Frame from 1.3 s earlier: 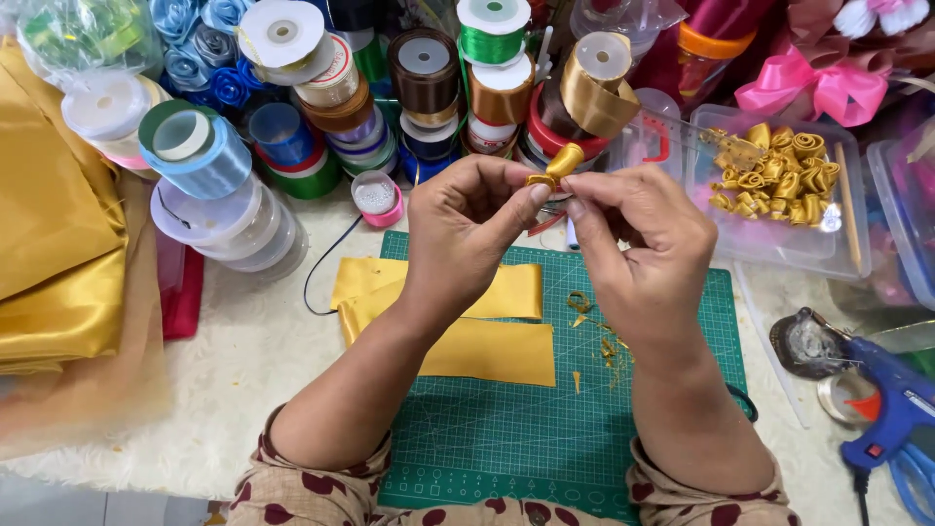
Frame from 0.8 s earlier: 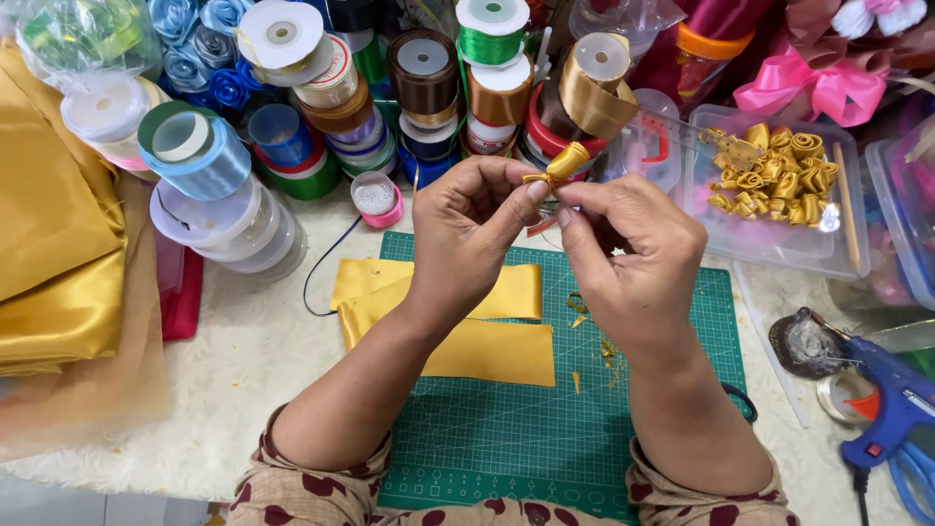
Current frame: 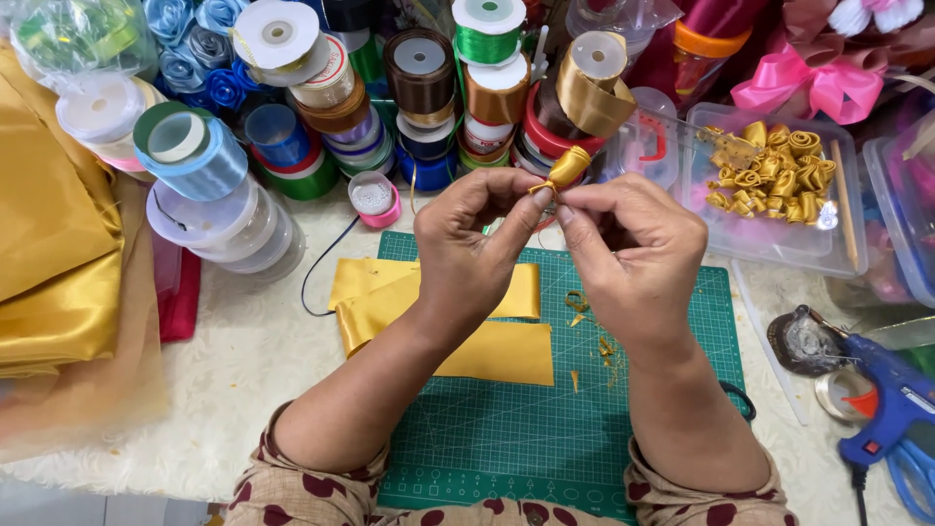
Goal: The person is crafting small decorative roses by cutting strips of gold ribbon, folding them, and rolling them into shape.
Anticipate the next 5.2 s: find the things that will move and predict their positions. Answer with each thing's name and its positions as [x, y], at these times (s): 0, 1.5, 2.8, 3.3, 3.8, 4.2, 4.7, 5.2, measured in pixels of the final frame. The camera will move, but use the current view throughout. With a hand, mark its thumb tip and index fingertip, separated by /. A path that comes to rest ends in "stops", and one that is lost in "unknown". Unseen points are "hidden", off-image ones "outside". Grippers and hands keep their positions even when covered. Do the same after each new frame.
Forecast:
gold ribbon rosebud: [565, 169] [565, 192] [577, 191] [582, 194] [579, 200] [572, 193] [523, 159] [495, 209]
sewing needle with thread: [552, 206] [631, 245] [575, 216] [576, 216] [585, 210] [711, 233] [715, 246] [528, 83]
left hand: [546, 196]/[540, 187] [544, 205]/[537, 206] [561, 214]/[553, 211] [567, 218]/[559, 211] [564, 214]/[563, 211] [552, 207]/[552, 202] [511, 184]/[511, 185] [478, 220]/[492, 209]
right hand: [563, 201]/[560, 204] [649, 241]/[647, 235] [578, 217]/[591, 203] [585, 214]/[595, 200] [592, 204]/[593, 198] [731, 219]/[734, 228] [727, 233]/[722, 243] [554, 82]/[532, 69]

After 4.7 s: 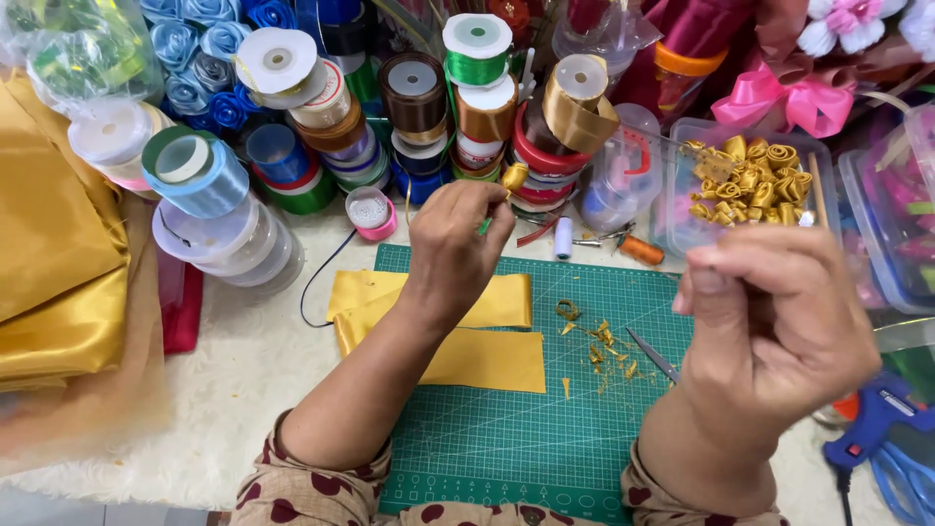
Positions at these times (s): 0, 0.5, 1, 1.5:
gold ribbon rosebud: [514, 177] [488, 224] [485, 215] [482, 239]
sewing needle with thread: [687, 260] [518, 105] hidden hidden
left hand: [503, 200]/[502, 201] [472, 233]/[486, 223] [465, 225]/[469, 223] [464, 242]/[466, 245]
right hand: [696, 249]/[694, 257] [542, 103]/[521, 92] [518, 90]/[492, 85] [624, 238]/[617, 222]

